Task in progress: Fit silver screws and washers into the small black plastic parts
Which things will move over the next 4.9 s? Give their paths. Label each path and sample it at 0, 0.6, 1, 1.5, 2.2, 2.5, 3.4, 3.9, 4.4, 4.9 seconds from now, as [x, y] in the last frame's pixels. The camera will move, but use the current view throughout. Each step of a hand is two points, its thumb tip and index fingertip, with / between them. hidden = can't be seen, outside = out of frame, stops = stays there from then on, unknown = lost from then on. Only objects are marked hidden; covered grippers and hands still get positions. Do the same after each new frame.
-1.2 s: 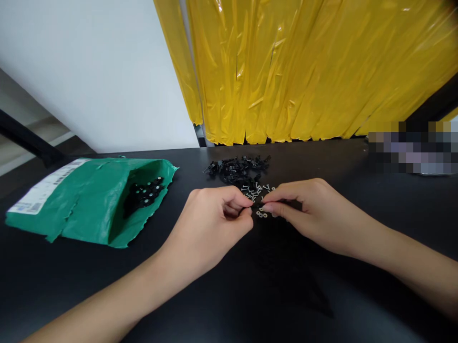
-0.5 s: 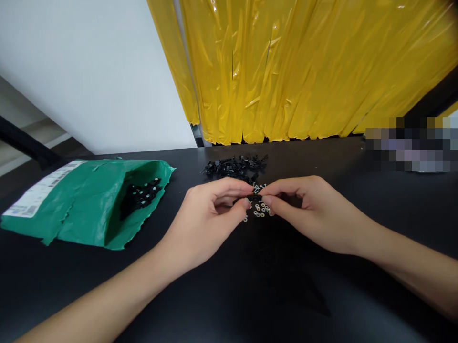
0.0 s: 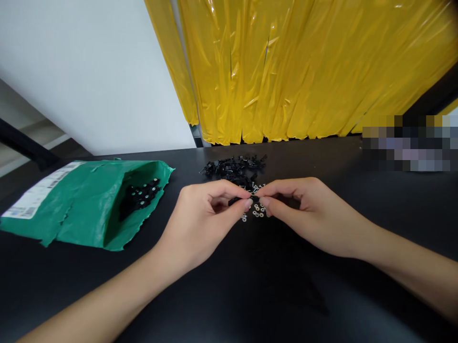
small black plastic part: [255, 199] [256, 199] [255, 195] [253, 192] [252, 199] [251, 208] [250, 223] [248, 218] [242, 208] [239, 207]
left hand: [251, 203]/[252, 202] [257, 203]/[255, 201] [238, 176]/[256, 184] [247, 183]/[257, 188] [261, 216]/[249, 200] [262, 229]/[251, 205] [264, 249]/[250, 222] [259, 232]/[251, 219] [253, 217]/[242, 209] [255, 217]/[239, 212]
right hand: [261, 201]/[250, 209] [259, 208]/[257, 220] [263, 197]/[270, 218] [264, 194]/[273, 216] [260, 209]/[263, 224] [262, 218]/[262, 228] [271, 226]/[258, 221] [271, 224]/[256, 221] [268, 216]/[260, 209] [267, 215]/[262, 202]

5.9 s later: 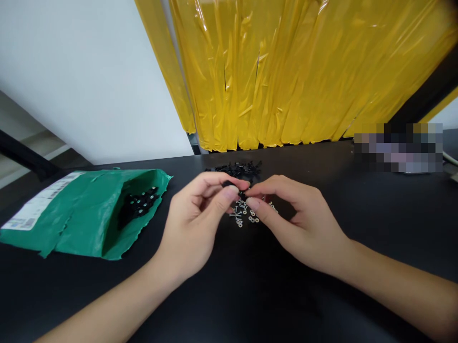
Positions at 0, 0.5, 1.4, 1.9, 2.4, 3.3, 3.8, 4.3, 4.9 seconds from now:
small black plastic part: [239, 192] [225, 178] [236, 187] [235, 189] [238, 197] [242, 202] [240, 211] [242, 207] [237, 197]
small silver screw: hidden hidden hidden [239, 216] [242, 199] hidden hidden hidden hidden
left hand: [238, 189]/[240, 185] [237, 188]/[234, 173] [239, 193]/[240, 181] [238, 194]/[240, 182] [254, 207]/[248, 195] [254, 212]/[251, 210] [252, 218]/[255, 219] [252, 210]/[258, 213] [240, 202]/[243, 195]
right hand: [253, 203]/[248, 207] [243, 221]/[244, 225] [244, 224]/[247, 225] [245, 217]/[246, 222] [248, 198]/[248, 202] [246, 202]/[242, 197] [243, 214]/[244, 206] [244, 215]/[250, 201] [249, 204]/[258, 207]

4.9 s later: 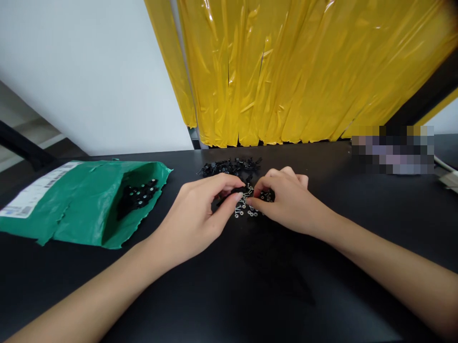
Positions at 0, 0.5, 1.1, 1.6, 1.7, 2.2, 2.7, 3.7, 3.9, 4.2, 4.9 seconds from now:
small black plastic part: [237, 191] [238, 190] [236, 187] [238, 192] [238, 193] [243, 218] [251, 206] [248, 191] [248, 191] [248, 193] [248, 203]
small silver screw: hidden hidden hidden hidden hidden hidden hidden [257, 187] [253, 188] [252, 189] [249, 202]
small silver washer: hidden [249, 196] [249, 187] [242, 196] [242, 197] hidden hidden hidden hidden hidden hidden
left hand: [240, 195]/[243, 189] [240, 194]/[245, 189] [238, 189]/[240, 188] [242, 194]/[237, 189] [242, 197]/[234, 189] [250, 212]/[238, 204] [252, 209]/[254, 204] [250, 195]/[247, 194] [250, 197]/[247, 194] [250, 198]/[249, 197] [253, 208]/[253, 207]
right hand: [247, 199]/[256, 202] [251, 195]/[251, 201] [253, 185]/[250, 189] [249, 200]/[239, 193] [248, 203]/[238, 195] [252, 216]/[247, 213] [256, 208]/[254, 204] [260, 195]/[252, 187] [261, 197]/[254, 194] [259, 198]/[252, 195] [256, 204]/[250, 201]

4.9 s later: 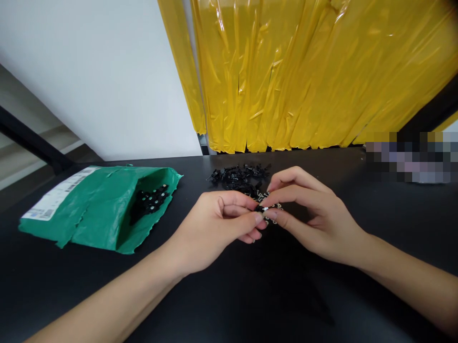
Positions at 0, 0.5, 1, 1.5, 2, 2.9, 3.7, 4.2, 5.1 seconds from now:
small black plastic part: [260, 211] [259, 224] [260, 226] [261, 229] [261, 227] [264, 223] [271, 207] [270, 216] [269, 227]
small silver screw: [262, 210] hidden hidden hidden [262, 225] [267, 222] hidden hidden hidden
left hand: [266, 216]/[266, 215] [267, 228]/[266, 229] [271, 230]/[266, 231] [267, 232]/[264, 231] [269, 233]/[265, 233] [267, 229]/[265, 227] [268, 205]/[264, 220] [275, 219]/[264, 214] [269, 217]/[265, 227]
right hand: [270, 213]/[263, 210] [273, 224]/[264, 228] [272, 230]/[264, 230] [272, 230]/[260, 228] [271, 232]/[263, 228] [268, 231]/[257, 219] [268, 213]/[265, 201] [269, 223]/[264, 207] [272, 229]/[268, 218]

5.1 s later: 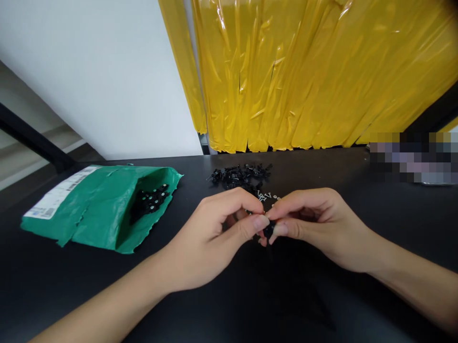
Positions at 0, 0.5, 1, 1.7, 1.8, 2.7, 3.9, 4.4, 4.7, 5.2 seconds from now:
small black plastic part: [269, 230] [271, 225] [271, 228] [274, 232] [276, 226] [278, 227] [276, 227] [276, 224] [276, 227] [277, 219]
left hand: [270, 218]/[265, 229] [272, 217]/[265, 222] [269, 219]/[267, 210] [272, 224]/[273, 223] [272, 224]/[273, 208] [273, 225]/[277, 222] [271, 224]/[272, 222] [271, 222]/[271, 222] [269, 224]/[270, 231] [267, 214]/[269, 217]
right hand: [272, 231]/[268, 220] [272, 227]/[270, 218] [273, 227]/[273, 221] [280, 228]/[279, 224] [281, 226]/[280, 221] [283, 225]/[282, 223] [279, 224]/[281, 222] [280, 225]/[282, 222] [279, 226]/[277, 223] [280, 217]/[276, 216]

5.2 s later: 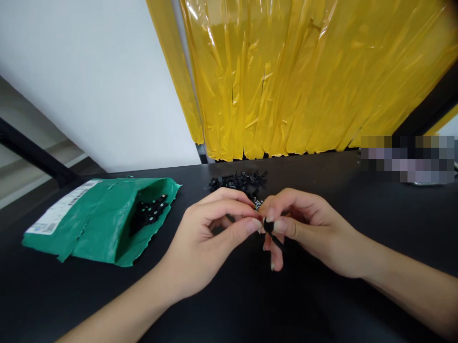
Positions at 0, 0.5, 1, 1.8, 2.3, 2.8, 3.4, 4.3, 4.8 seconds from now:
small black plastic part: [269, 227] [267, 230] [266, 234] [269, 232] [271, 240] stops
left hand: [260, 222]/[262, 225] [261, 223]/[263, 226] [255, 224]/[261, 231] [260, 227]/[263, 225] [259, 232]/[266, 241] [262, 236]/[264, 237] [265, 233]/[266, 248] [258, 230]/[267, 242] [268, 234]/[272, 234]
right hand: [272, 225]/[268, 224] [268, 228]/[267, 231] [269, 233]/[270, 236] [274, 233]/[276, 237] [274, 239]/[273, 240] [273, 241]/[275, 243] [269, 237]/[262, 235] [271, 236]/[269, 230] [272, 236]/[270, 234]

